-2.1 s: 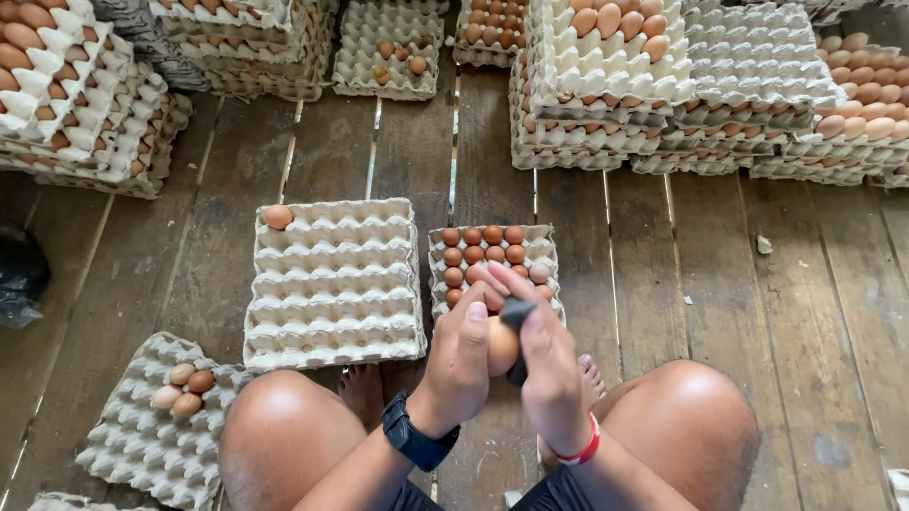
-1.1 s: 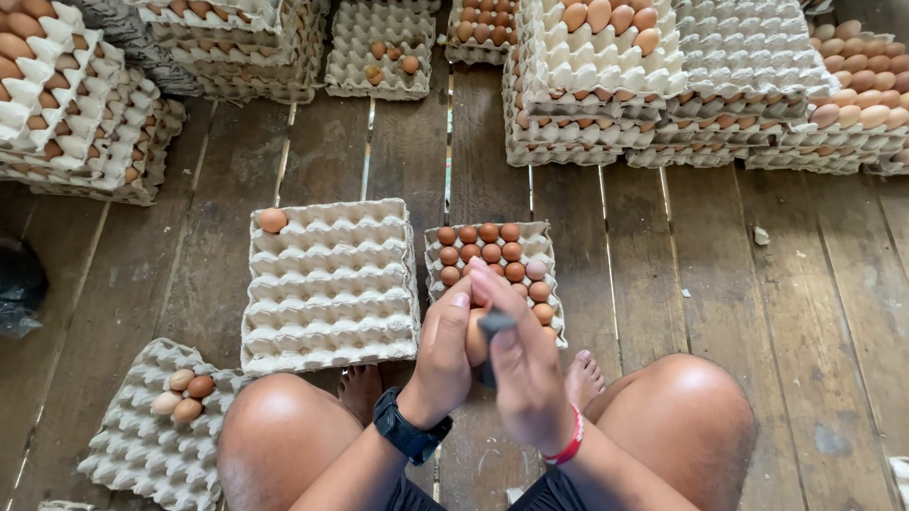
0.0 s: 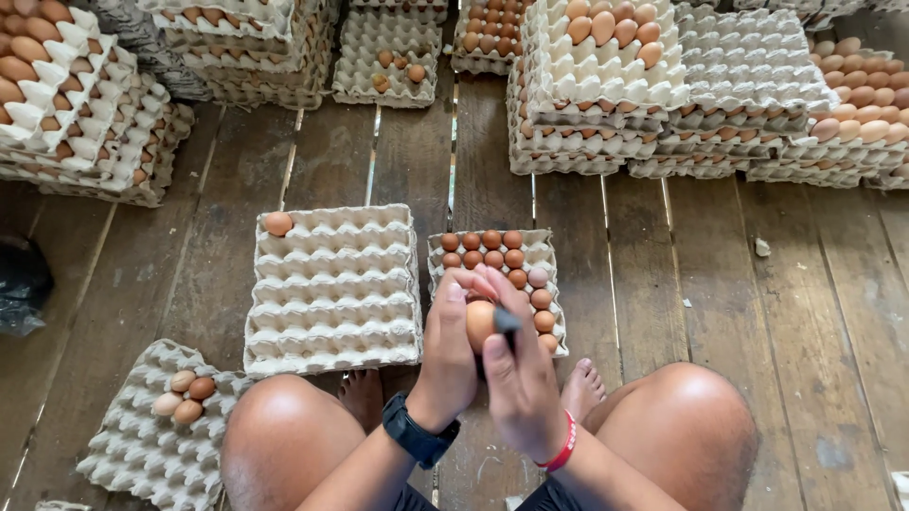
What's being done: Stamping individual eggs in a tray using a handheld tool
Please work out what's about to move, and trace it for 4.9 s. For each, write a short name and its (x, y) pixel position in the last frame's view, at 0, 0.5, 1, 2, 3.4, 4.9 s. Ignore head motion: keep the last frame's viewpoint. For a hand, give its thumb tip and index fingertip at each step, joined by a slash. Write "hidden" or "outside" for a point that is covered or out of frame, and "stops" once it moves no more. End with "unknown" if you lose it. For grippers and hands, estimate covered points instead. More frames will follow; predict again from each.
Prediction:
light brown egg: (481, 325) (491, 340) (489, 343) (492, 350) (491, 353) (480, 353)
left hand: (452, 287)/(487, 300) (471, 301)/(508, 321) (461, 295)/(517, 314) (455, 293)/(505, 309) (458, 298)/(497, 310) (465, 308)/(471, 346)
right hand: (483, 358)/(468, 301) (496, 348)/(478, 294) (516, 315)/(480, 273) (495, 356)/(471, 273) (507, 359)/(469, 274) (490, 361)/(470, 269)

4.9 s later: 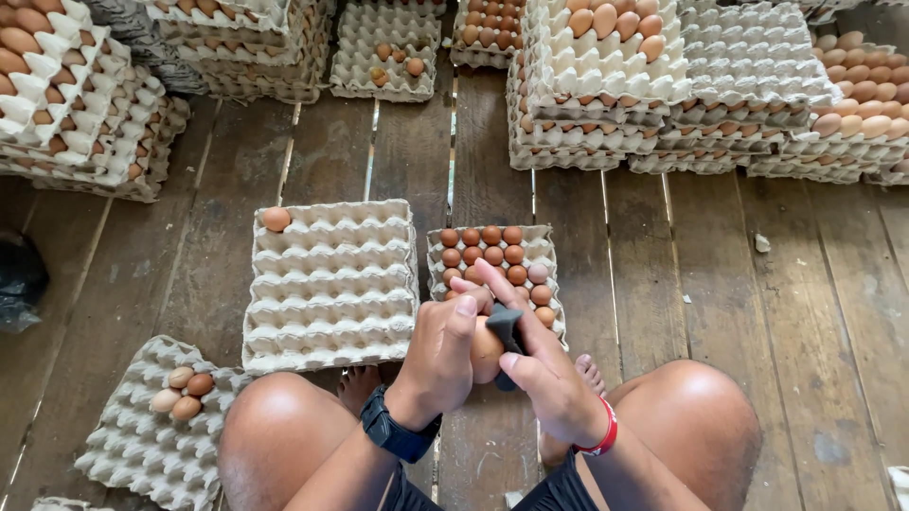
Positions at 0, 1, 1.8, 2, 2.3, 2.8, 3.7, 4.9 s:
left hand: (472, 303)/(476, 341) (484, 305)/(484, 340) (485, 304)/(482, 345) (482, 305)/(476, 341) (482, 305)/(479, 348) (480, 307)/(478, 347) (488, 319)/(498, 335) (492, 318)/(491, 341)

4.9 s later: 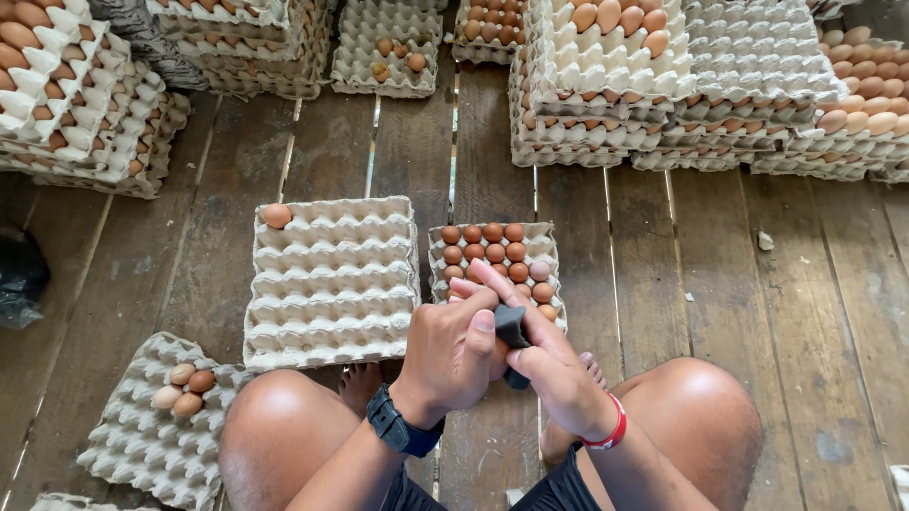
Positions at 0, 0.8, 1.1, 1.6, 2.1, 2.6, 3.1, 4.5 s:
light brown egg: hidden (473, 332) (499, 322) (483, 336) (496, 333) (509, 331) (483, 306) (480, 319)
dark gray sanding pad: (511, 335) (497, 337) (528, 325) (504, 340) (511, 329) (520, 316) (505, 311) (490, 340)
left hand: (489, 317)/(488, 339) (446, 280)/(483, 310) (529, 325)/(513, 301) (453, 295)/(501, 308) (489, 299)/(520, 304) (497, 296)/(499, 345) (461, 269)/(491, 292) (467, 289)/(502, 301)
right hand: (491, 363)/(489, 268) (488, 351)/(462, 295) (511, 336)/(485, 284) (490, 354)/(471, 305) (505, 340)/(486, 300) (512, 333)/(490, 288) (506, 309)/(490, 261) (490, 352)/(478, 291)

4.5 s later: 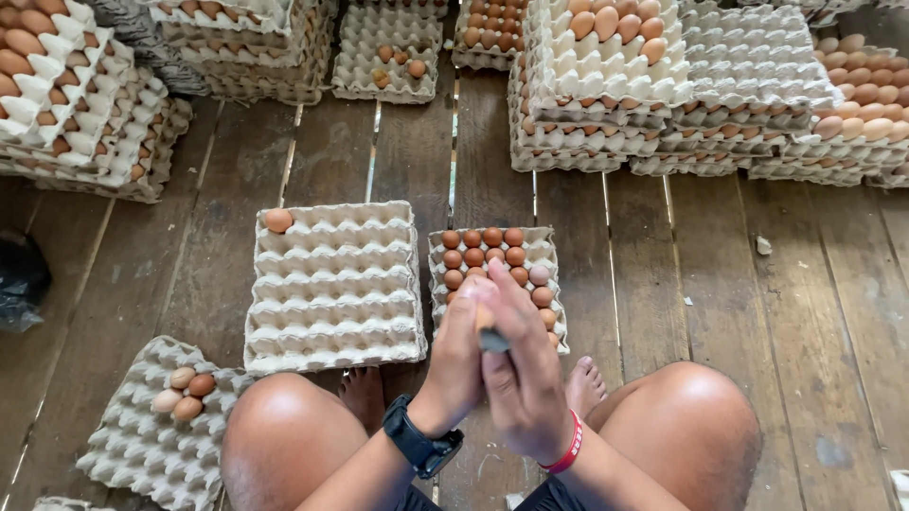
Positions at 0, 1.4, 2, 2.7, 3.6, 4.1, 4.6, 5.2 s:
light brown egg: (483, 319) (494, 352) (496, 356) (482, 339) (492, 349) (501, 342) (491, 326) (486, 335)
dark gray sanding pad: (493, 339) (510, 334) (509, 335) (506, 334) (509, 336) (522, 319) (502, 353) (509, 338)
left hand: (469, 290)/(504, 302) (477, 305)/(492, 340) (475, 307)/(490, 336) (478, 303)/(495, 333) (495, 311)/(509, 335) (496, 317)/(511, 337) (500, 317)/(514, 336) (506, 315)/(518, 329)
right hand: (493, 350)/(482, 291) (503, 360)/(474, 277) (514, 384)/(472, 279) (512, 329)/(492, 270) (513, 331)/(491, 272) (534, 316)/(506, 265) (511, 355)/(484, 294) (512, 346)/(492, 281)

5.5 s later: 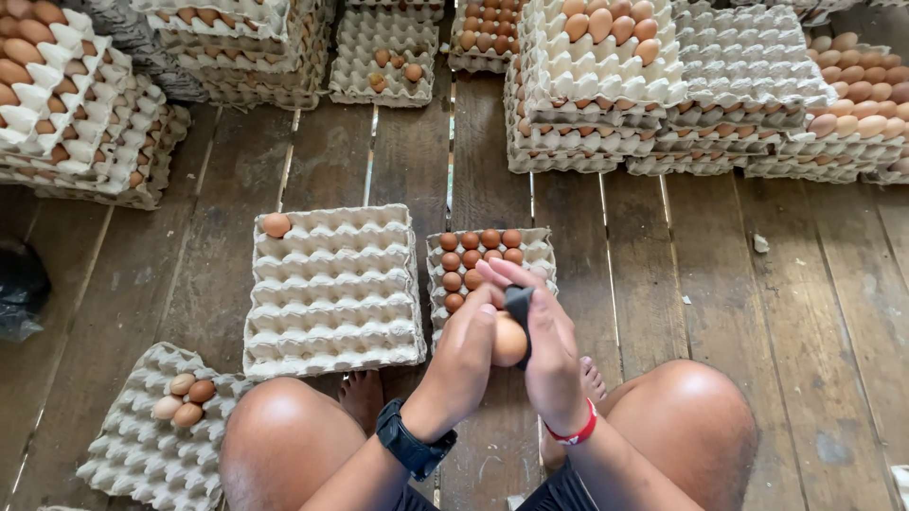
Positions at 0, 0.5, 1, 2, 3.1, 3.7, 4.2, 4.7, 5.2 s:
light brown egg: (507, 339) (493, 327) (505, 345) (501, 347) (486, 339) (494, 348) (496, 336) (495, 331) (491, 329)
dark gray sanding pad: (518, 314) (502, 339) (521, 331) (516, 331) (507, 322) (513, 334) (518, 327) (512, 335) (491, 329)
left hand: (489, 306)/(510, 319) (484, 297)/(521, 301) (475, 306)/(505, 324) (477, 303)/(501, 318) (487, 307)/(505, 319) (484, 308)/(499, 318) (487, 309)/(500, 317) (485, 309)/(494, 316) (466, 288)/(483, 294)
right hand: (530, 315)/(492, 271) (510, 335)/(482, 289) (536, 323)/(491, 282) (527, 311)/(493, 263) (516, 318)/(490, 271) (519, 325)/(487, 276) (533, 322)/(499, 274) (521, 312)/(485, 273) (487, 332)/(469, 284)

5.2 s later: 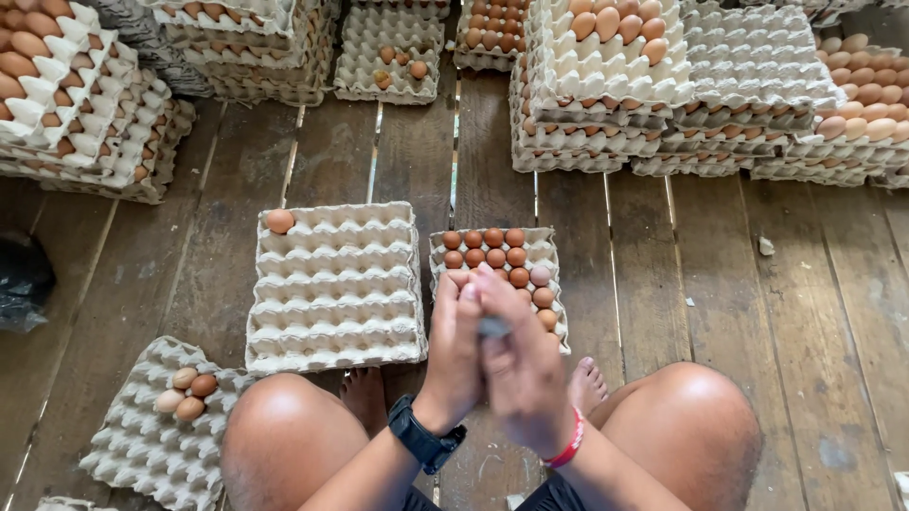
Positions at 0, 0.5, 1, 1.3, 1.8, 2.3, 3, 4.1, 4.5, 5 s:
light brown egg: (493, 328) (489, 327) (504, 334) (498, 322) (490, 306) (522, 272) (543, 250) (528, 257) stops
dark gray sanding pad: (493, 328) (504, 339) (518, 327) (526, 304) (580, 297) (744, 281) (786, 271) (630, 265) (581, 257) (559, 251)
left hand: (468, 287)/(485, 293) (481, 299)/(496, 304) (489, 301)/(505, 313) (509, 290)/(520, 317) (488, 268)/(517, 286) (531, 317)/(529, 334) (546, 259)/(544, 240) (386, 227)/(381, 227) (269, 235)/(263, 210) (270, 219)/(275, 212)
right hand: (489, 331)/(472, 282) (512, 319)/(487, 269) (512, 311)/(488, 278) (516, 302)/(498, 275) (597, 256)/(569, 235) (767, 248)/(738, 230) (826, 252)/(795, 233) (645, 232)/(626, 218) (584, 221)/(572, 211) (560, 217)/(548, 209)

